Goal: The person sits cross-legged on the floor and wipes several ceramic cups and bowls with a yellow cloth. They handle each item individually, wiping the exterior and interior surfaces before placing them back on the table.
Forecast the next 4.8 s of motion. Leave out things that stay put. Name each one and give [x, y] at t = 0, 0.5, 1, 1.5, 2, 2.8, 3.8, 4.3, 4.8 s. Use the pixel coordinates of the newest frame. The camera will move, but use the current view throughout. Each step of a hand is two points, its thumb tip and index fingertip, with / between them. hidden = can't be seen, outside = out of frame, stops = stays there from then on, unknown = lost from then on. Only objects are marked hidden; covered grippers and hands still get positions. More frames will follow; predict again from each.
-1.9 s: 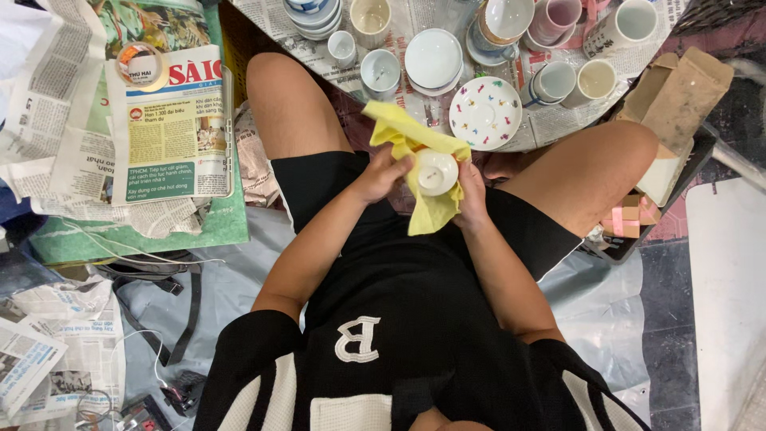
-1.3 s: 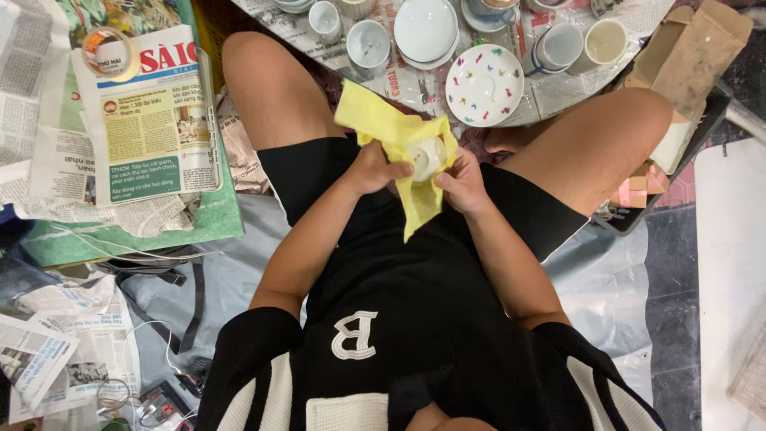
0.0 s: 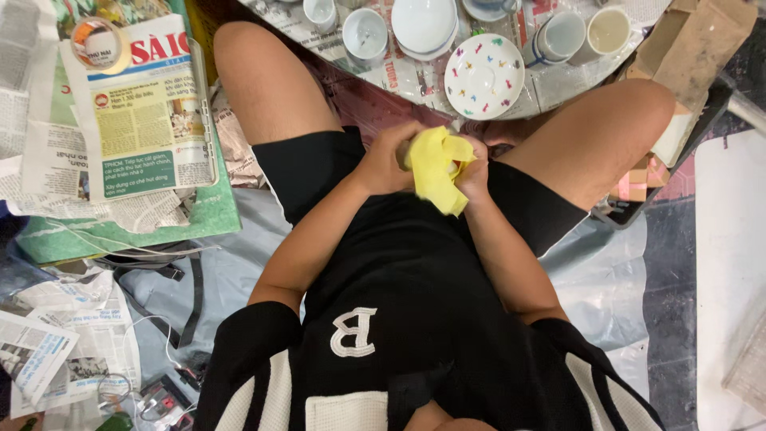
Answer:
yellow cloth: [438, 168] [426, 159] [480, 113] [483, 99] [460, 101] [474, 114] [485, 90] [479, 92] [424, 41]
red and white small bowl: hidden hidden hidden hidden hidden hidden [503, 38] [492, 70] [465, 52]
left hand: [434, 175]/[429, 135] [420, 173]/[418, 134] [470, 122]/[468, 81] [471, 109]/[452, 91] [449, 90]/[445, 87] [462, 88]/[475, 83] [466, 57]/[485, 37] [481, 89]/[484, 68] [430, 46]/[448, 32]
right hand: [477, 164]/[448, 140] [441, 153]/[438, 131] [482, 90]/[501, 25] [527, 74]/[494, 46] [483, 91]/[487, 73] [500, 109]/[485, 95] [519, 68]/[501, 50] [510, 64]/[487, 61] [530, 47]/[507, 38]

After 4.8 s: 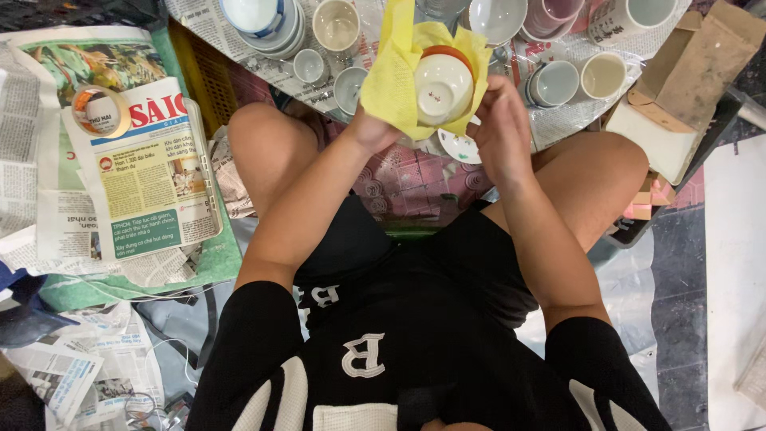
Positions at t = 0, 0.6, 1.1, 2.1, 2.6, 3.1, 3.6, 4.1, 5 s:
yellow cloth: [399, 78] [434, 124] [413, 132] [424, 82] [404, 93] [390, 111] [393, 110] [434, 88] [423, 113]
red and white small bowl: [442, 86] [448, 143] [459, 122] [454, 98] [475, 97] [477, 104] [453, 105] [451, 91] hidden
left hand: [404, 85]/[423, 65] [442, 122]/[449, 102] [412, 135]/[433, 92] [428, 94]/[447, 73] [398, 80]/[428, 64] [374, 85]/[403, 58] [385, 96]/[404, 57] [437, 115]/[443, 76] [430, 122]/[435, 78]
right hand: [501, 93]/[479, 80] [467, 117]/[449, 123] [509, 108]/[464, 88] [431, 131]/[470, 70] [469, 132]/[488, 63] [481, 132]/[488, 68] [430, 137]/[480, 72] [425, 135]/[453, 90] [446, 158]/[446, 154]

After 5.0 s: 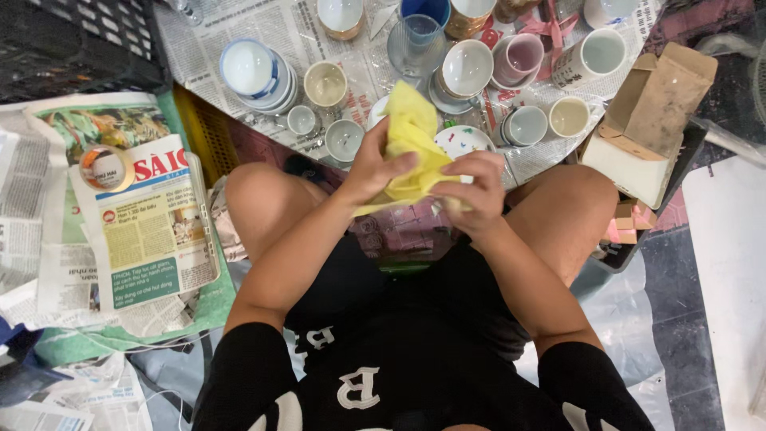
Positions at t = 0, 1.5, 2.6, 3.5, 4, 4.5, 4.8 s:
yellow cloth: [409, 150] [416, 125] [413, 164] [431, 113] [408, 100] [416, 114] [415, 126]
red and white small bowl: hidden [429, 153] [416, 134] hidden hidden hidden hidden
left hand: [415, 158]/[420, 118] [408, 148]/[406, 131] [392, 141]/[388, 129] [434, 128]/[423, 115] [423, 129]/[421, 113] [413, 129]/[409, 121] [404, 138]/[400, 131]
right hand: [433, 190]/[432, 187] [426, 155]/[433, 127] [443, 148]/[451, 147] [465, 119]/[466, 85] [458, 119]/[458, 104] [439, 132]/[441, 109] [438, 135]/[445, 134]

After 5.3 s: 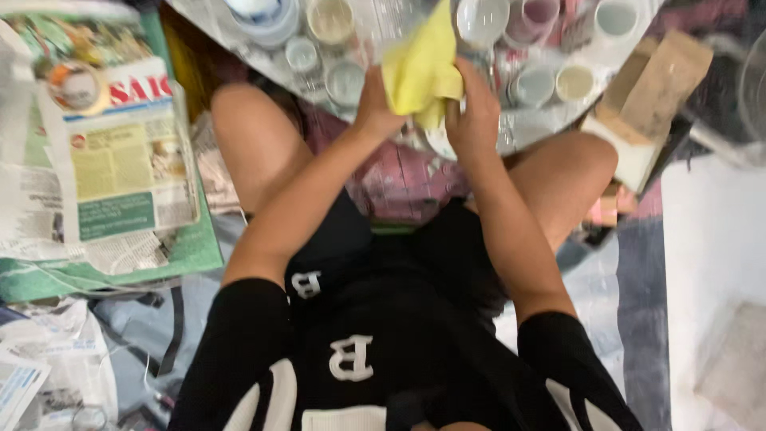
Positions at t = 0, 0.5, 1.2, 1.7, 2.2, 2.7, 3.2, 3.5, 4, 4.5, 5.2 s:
yellow cloth: [425, 69] [426, 73] [453, 85] [434, 138] [456, 103] [425, 123] [449, 122] [429, 116] [398, 118] [419, 107] [399, 83]
red and white small bowl: hidden hidden [469, 61] [439, 110] [427, 114] hidden hidden hidden hidden hidden hidden
left hand: [426, 92]/[423, 70] [426, 89]/[423, 74] [454, 130]/[453, 108] [424, 87]/[414, 90] [449, 138]/[446, 89] [441, 126]/[442, 103] [441, 110]/[451, 83] [451, 130]/[462, 97] [450, 138]/[461, 106] [447, 125]/[453, 89] [431, 120]/[431, 74]
right hand: [450, 93]/[451, 62] [459, 85]/[456, 53] [456, 95]/[466, 72] [466, 88]/[469, 64] [467, 80]/[515, 52] [445, 115]/[432, 103] [481, 87]/[463, 76] [457, 118]/[485, 62] [424, 135]/[428, 77] [459, 118]/[468, 51] [433, 110]/[433, 104]

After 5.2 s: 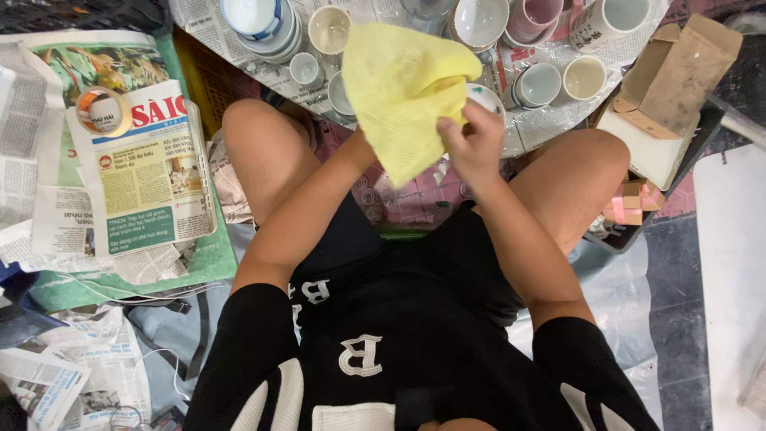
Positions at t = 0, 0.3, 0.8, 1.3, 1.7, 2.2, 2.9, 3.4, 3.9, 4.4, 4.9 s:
yellow cloth: [405, 96] [385, 125] [367, 179] [353, 194] [345, 199] [350, 192] [358, 168] [357, 159] [393, 147] [412, 139] [422, 120]
red and white small bowl: hidden [402, 88] [197, 10] outside outside outside outside outside outside hidden hidden
tan patterned bowl with white interior: hidden outside outside outside outside outside outside outside [315, 65] [389, 130] [410, 107]
left hand: [437, 130]/[435, 86] [431, 138]/[426, 80] [157, 34]/outside [216, 6]/outside [260, 0]/outside outside outside outside [265, 46]/[292, 30] [378, 75]/[400, 83] [390, 82]/[425, 86]
right hand: [439, 120]/[439, 114] [427, 144]/[424, 133] [417, 169]/[407, 158] [399, 173]/[386, 169] [392, 176]/[383, 171] [399, 171]/[387, 168] [409, 152]/[400, 154] [412, 147]/[404, 151] [438, 111]/[422, 124] [407, 156]/[405, 131] [397, 154]/[405, 127]

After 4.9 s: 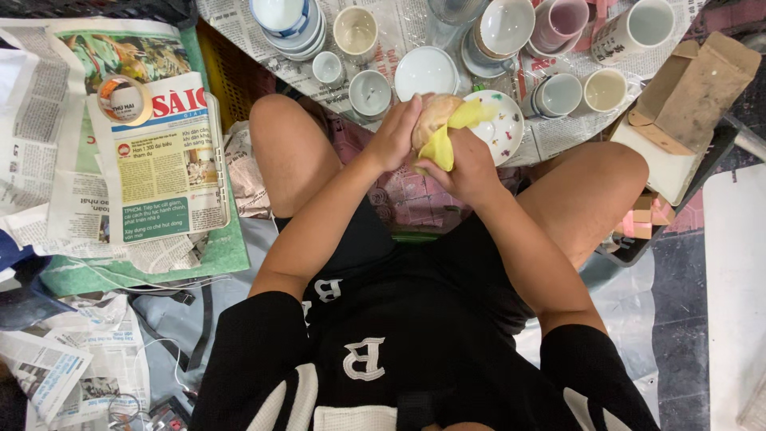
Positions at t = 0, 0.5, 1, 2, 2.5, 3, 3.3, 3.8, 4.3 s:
yellow cloth: [446, 132] [445, 143] [445, 156] [446, 153] [451, 150] [456, 148] [475, 141] [505, 92] [464, 119]
tan patterned bowl with white interior: [434, 119] [438, 130] [445, 129] [453, 123] [457, 123] [460, 124] [458, 117] [435, 109] [447, 144]
left hand: [416, 94]/[448, 97] [426, 109]/[454, 113] [434, 152]/[449, 100] [426, 109]/[445, 93] [449, 157]/[455, 99] [452, 157]/[470, 97] [448, 152]/[456, 85] [402, 121]/[431, 83] [443, 138]/[455, 123]
right hand: [419, 164]/[429, 138] [426, 161]/[428, 149] [456, 144]/[440, 150] [457, 140]/[439, 137] [462, 144]/[441, 138] [499, 113]/[456, 110] [518, 104]/[481, 98] [562, 97]/[562, 56] [462, 159]/[474, 89]

